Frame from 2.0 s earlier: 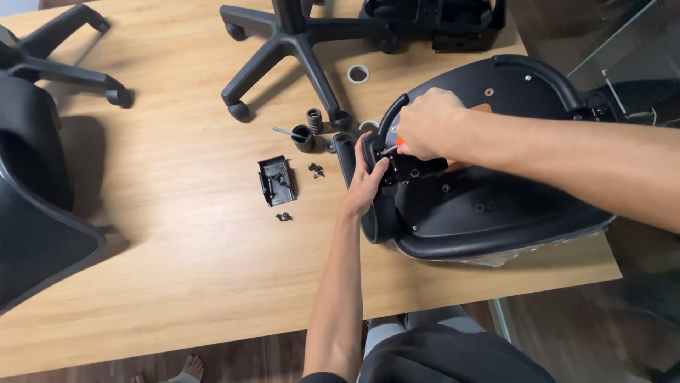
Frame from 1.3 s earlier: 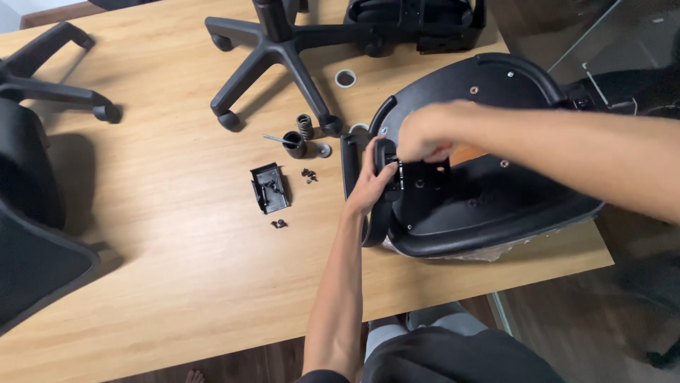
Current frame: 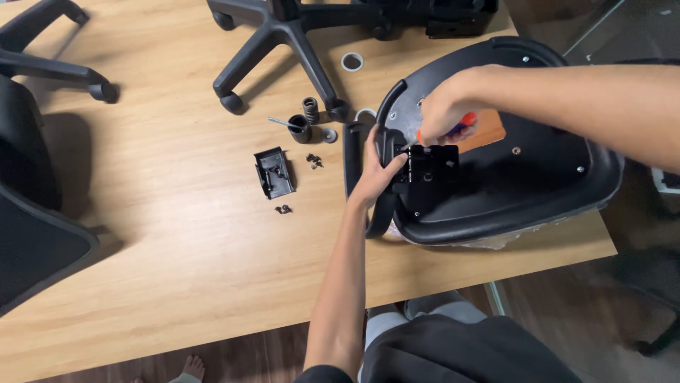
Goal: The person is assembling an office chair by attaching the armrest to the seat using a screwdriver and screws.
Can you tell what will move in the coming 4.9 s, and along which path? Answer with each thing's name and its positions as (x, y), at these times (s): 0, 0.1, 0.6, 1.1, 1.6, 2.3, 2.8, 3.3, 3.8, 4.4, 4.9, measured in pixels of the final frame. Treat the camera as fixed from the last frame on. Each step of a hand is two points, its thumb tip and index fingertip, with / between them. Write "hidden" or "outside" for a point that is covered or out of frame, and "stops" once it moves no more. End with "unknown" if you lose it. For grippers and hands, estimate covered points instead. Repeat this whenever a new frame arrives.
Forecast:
orange and blue screwdriver: (430, 135) (439, 134) (454, 143) (429, 140) (433, 133) (438, 123) (424, 115) (416, 116) stops
black armrest with metal bracket: (382, 183) (383, 173) (382, 177) (379, 173) (385, 175) (395, 167) stops
left hand: (405, 157)/(377, 122) (408, 155)/(369, 129) (416, 168)/(396, 156) (414, 162)/(398, 152) (419, 157)/(406, 145) (422, 144)/(417, 141) (408, 137)/(408, 137) (405, 137)/(407, 138) (402, 136)/(404, 142) stops
right hand: (432, 146)/(452, 143) (435, 147)/(447, 146) (440, 155)/(461, 150) (428, 155)/(471, 146) (452, 143)/(451, 135) (444, 126)/(474, 119) (432, 120)/(438, 105) (422, 119)/(433, 100) (396, 90)/(413, 84) (432, 110)/(409, 105) (407, 107)/(426, 92)

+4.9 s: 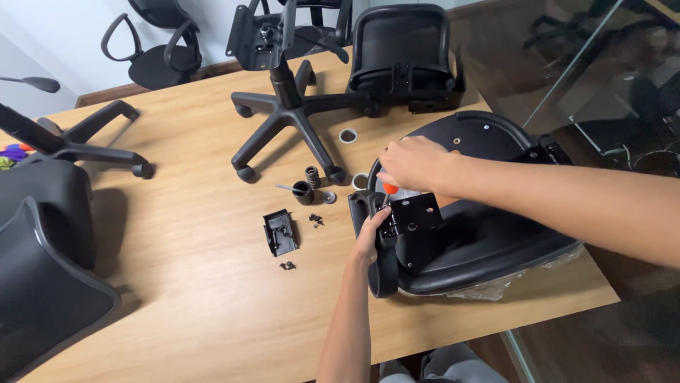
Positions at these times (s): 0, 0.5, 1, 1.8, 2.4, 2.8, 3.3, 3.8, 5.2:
orange and blue screwdriver: (390, 187) (380, 189) (383, 193) (376, 194) (377, 195) (376, 194) (378, 194) (371, 190) (365, 188)
left hand: (388, 208)/(392, 211) (386, 209)/(391, 214) (385, 210)/(390, 214) (382, 211)/(389, 214) (384, 212)/(389, 212) (384, 213)/(387, 214) (383, 212)/(387, 214) (375, 211)/(382, 214) (370, 213)/(379, 218)
right hand: (383, 181)/(398, 168) (390, 188)/(371, 179) (379, 190)/(378, 173) (370, 188)/(374, 174) (358, 186)/(376, 172) (380, 194)/(371, 185) (367, 191)/(384, 176) (376, 193)/(357, 178) (365, 184)/(361, 172)

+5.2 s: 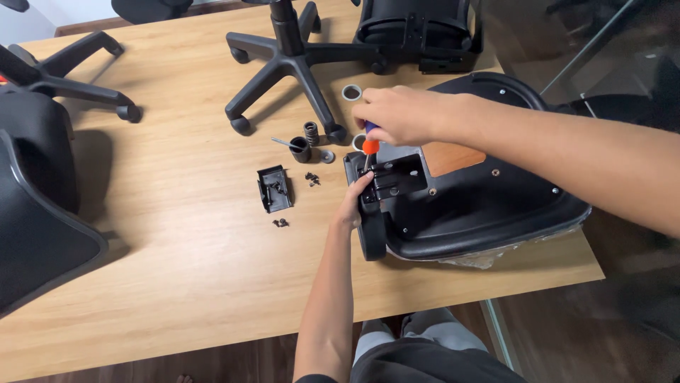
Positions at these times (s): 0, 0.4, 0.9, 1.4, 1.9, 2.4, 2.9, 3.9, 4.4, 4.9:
right hand: (371, 140)/(368, 126) (350, 140)/(358, 114) (362, 147)/(360, 128) (341, 136)/(364, 122) (395, 153)/(377, 151) (382, 146)/(374, 134) (370, 136)/(391, 123) (396, 135)/(375, 131) (382, 142)/(400, 128) (380, 146)/(363, 143)

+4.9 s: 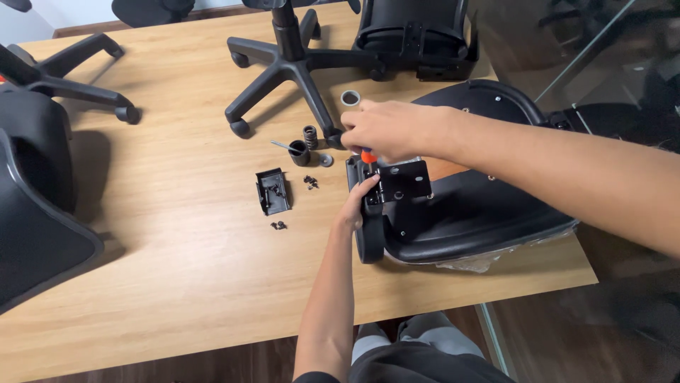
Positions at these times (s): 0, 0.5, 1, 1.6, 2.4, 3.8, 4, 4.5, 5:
orange and blue screwdriver: (369, 156) (371, 150) (366, 150) (370, 147) (364, 153) (364, 136) (371, 152) (377, 170) (350, 190)
black armrest with metal bracket: (371, 205) (368, 205) (368, 204) (368, 205) (365, 205) (365, 206) (365, 206) (366, 207) (358, 214)
left hand: (376, 176)/(382, 183) (367, 176)/(377, 182) (374, 175)/(380, 183) (368, 180)/(377, 187) (364, 179)/(374, 184) (367, 183)/(376, 190) (367, 181)/(374, 187) (372, 183)/(377, 183) (362, 191)/(372, 189)
right hand: (380, 153)/(363, 149) (369, 146)/(373, 125) (378, 149)/(357, 132) (389, 140)/(368, 131) (382, 151)/(357, 147) (374, 131)/(368, 109) (382, 157)/(381, 134) (398, 177)/(394, 163) (370, 194)/(355, 183)

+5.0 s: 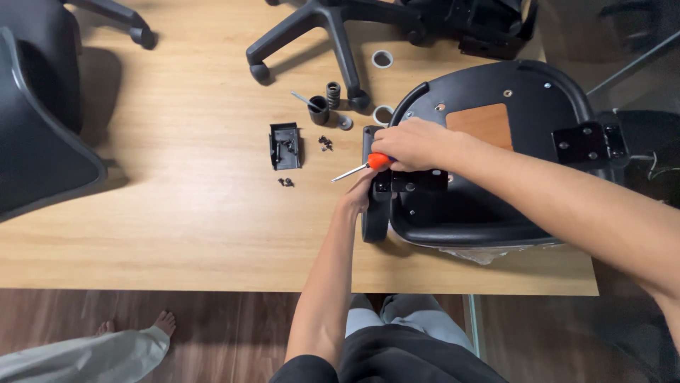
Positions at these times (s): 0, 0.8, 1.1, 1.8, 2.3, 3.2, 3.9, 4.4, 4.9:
orange and blue screwdriver: (374, 162) (295, 166) (288, 161) (284, 168) (283, 167) (322, 154) (359, 167) (362, 172) (361, 178)
black armrest with metal bracket: (375, 186) (303, 223) (279, 224) (249, 212) (245, 209) (288, 200) (331, 197) stops
left hand: (383, 163)/(394, 162) (314, 202)/(318, 204) (294, 215)/(298, 214) (283, 211)/(276, 200) (282, 202)/(268, 185) (306, 179)/(308, 178) (335, 165)/(348, 173) (344, 165)/(352, 177) (342, 166)/(352, 177)
right hand: (395, 169)/(380, 155) (311, 169)/(307, 162) (302, 166)/(298, 159) (291, 176)/(291, 168) (288, 175)/(289, 166) (334, 158)/(337, 147) (369, 167)/(374, 154) (367, 172)/(378, 160) (363, 178)/(382, 168)

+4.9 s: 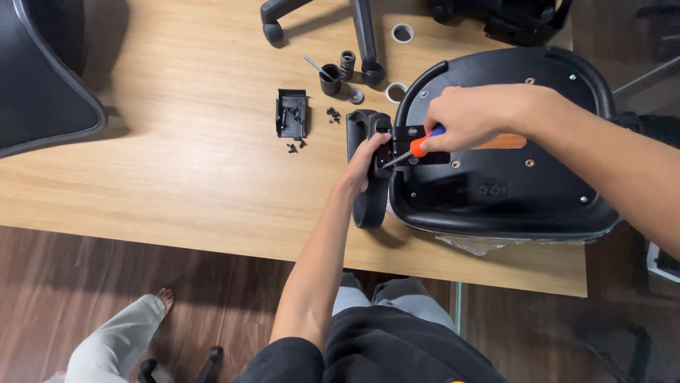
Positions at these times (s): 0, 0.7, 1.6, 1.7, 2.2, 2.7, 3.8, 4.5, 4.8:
orange and blue screwdriver: (419, 148) (413, 150) (421, 151) (420, 153) (409, 150) (398, 147) (398, 150) (395, 153) hidden
left hand: (388, 135)/(394, 148) (387, 135)/(393, 144) (400, 136)/(407, 141) (400, 137)/(405, 140) (392, 141)/(402, 141) (385, 134)/(398, 137) stops
right hand: (425, 147)/(441, 140) (418, 153)/(457, 154) (429, 161)/(457, 154) (434, 163)/(467, 153) (417, 159)/(420, 153) (390, 125)/(412, 112) (399, 153)/(399, 129) (396, 145)/(400, 131) (412, 163)/(380, 146)

